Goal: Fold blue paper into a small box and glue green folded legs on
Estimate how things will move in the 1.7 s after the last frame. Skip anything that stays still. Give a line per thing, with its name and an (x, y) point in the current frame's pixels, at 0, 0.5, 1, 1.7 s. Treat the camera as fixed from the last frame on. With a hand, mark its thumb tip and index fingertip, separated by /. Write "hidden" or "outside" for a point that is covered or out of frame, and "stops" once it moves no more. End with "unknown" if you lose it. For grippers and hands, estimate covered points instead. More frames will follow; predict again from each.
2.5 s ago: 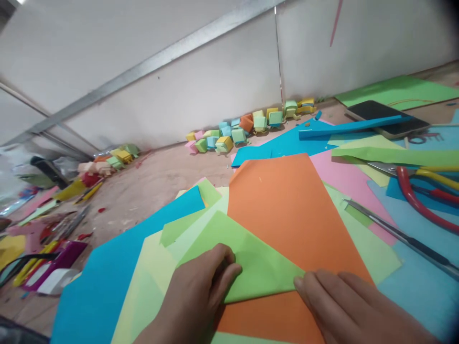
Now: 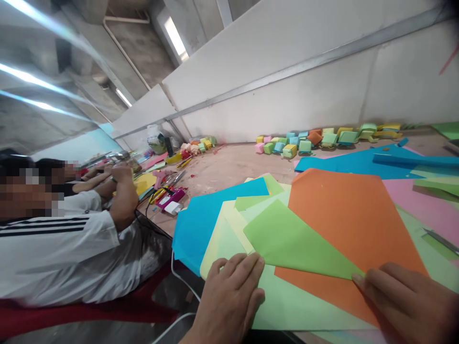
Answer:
folded green paper triangle: (294, 241) (290, 242) (296, 236) (359, 267)
left hand: (259, 284)/(266, 262) (264, 268)/(272, 262) (254, 248)/(270, 246) (306, 227)/(308, 228)

